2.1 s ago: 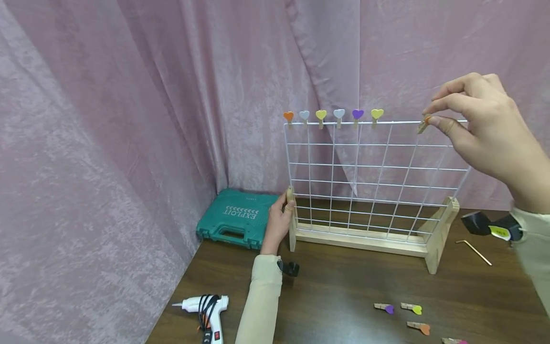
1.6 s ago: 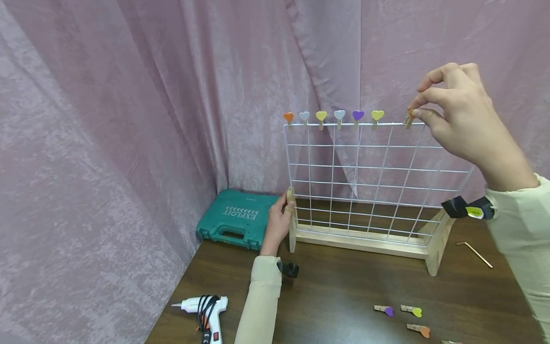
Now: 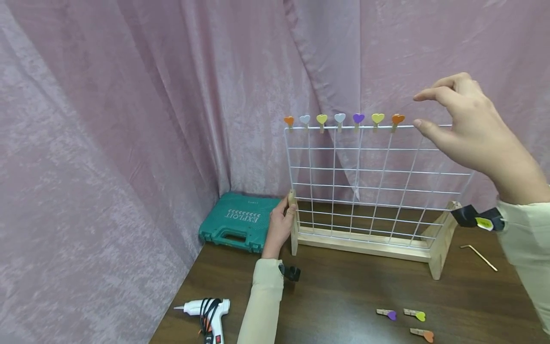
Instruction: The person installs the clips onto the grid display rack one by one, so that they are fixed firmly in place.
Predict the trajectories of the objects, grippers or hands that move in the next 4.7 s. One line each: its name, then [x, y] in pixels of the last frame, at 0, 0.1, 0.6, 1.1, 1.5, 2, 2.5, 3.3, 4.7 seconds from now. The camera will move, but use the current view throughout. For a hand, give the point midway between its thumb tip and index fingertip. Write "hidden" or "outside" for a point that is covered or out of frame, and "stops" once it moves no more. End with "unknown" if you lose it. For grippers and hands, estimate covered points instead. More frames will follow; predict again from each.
yellow-green heart wooden clip: [415, 314] [415, 314] [415, 314] [415, 314] [415, 314] [415, 314] [415, 315] [414, 316] [413, 270]
right hand: [414, 112] [419, 116] [428, 162] [433, 215] [419, 270] [410, 307] [420, 314] [424, 315] [412, 267]

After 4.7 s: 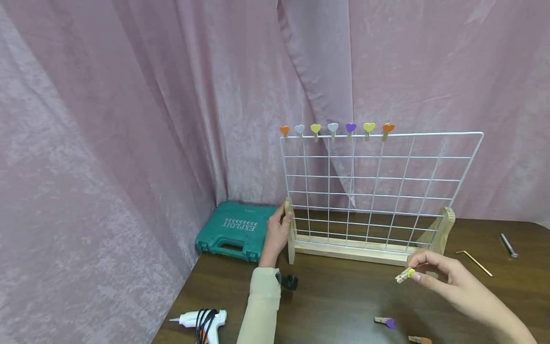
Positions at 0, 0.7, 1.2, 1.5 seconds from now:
yellow-green heart wooden clip: [406, 274] [412, 222] [415, 175] [417, 148]
right hand: [407, 272] [414, 220] [416, 172] [420, 146]

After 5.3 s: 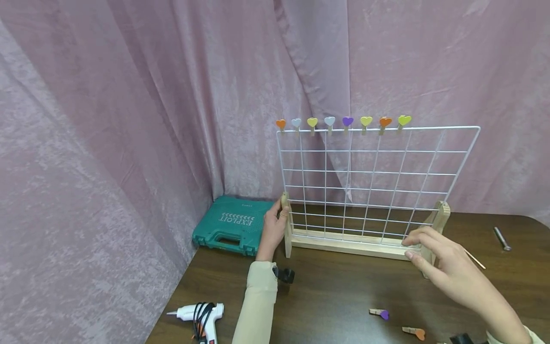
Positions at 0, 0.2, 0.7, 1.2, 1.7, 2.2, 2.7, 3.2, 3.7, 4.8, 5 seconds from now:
purple heart wooden clip: [380, 313] [380, 313] [380, 313] [378, 312] [379, 312] [379, 312] [373, 302] [386, 275] [409, 215] [422, 126] [422, 121]
right hand: [401, 250] [393, 262] [377, 289] [378, 312] [379, 314] [379, 314] [375, 305] [385, 274] [412, 216] [424, 122] [425, 116]

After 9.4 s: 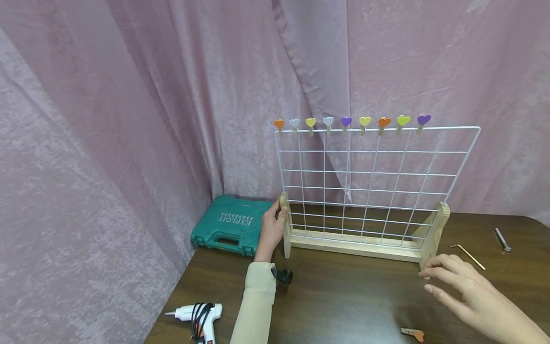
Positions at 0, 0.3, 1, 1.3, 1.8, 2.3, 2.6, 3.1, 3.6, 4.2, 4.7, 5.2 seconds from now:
light orange heart wooden clip: [413, 333] [413, 333] [413, 333] [412, 334] [411, 333] [410, 331] [406, 322] [405, 288] [414, 275] [429, 222] [441, 169] [452, 135]
right hand: [415, 283] [409, 309] [411, 331] [411, 334] [411, 333] [410, 333] [407, 327] [404, 294] [415, 278] [431, 225] [447, 170] [454, 128]

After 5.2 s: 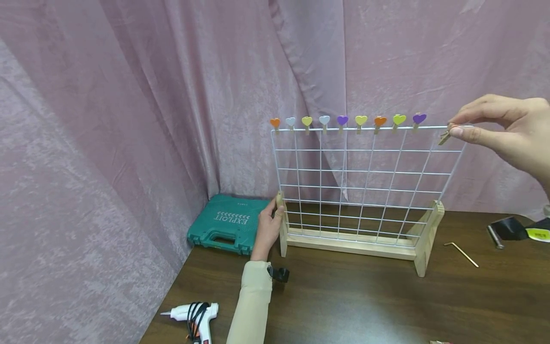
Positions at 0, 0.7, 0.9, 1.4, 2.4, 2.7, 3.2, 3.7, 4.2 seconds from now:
light orange heart wooden clip: [447, 135] [439, 117] [439, 117] [435, 123] stops
right hand: [449, 127] [439, 111] [439, 112] [433, 118] [474, 129] [474, 164] [452, 228] [444, 265] [438, 315]

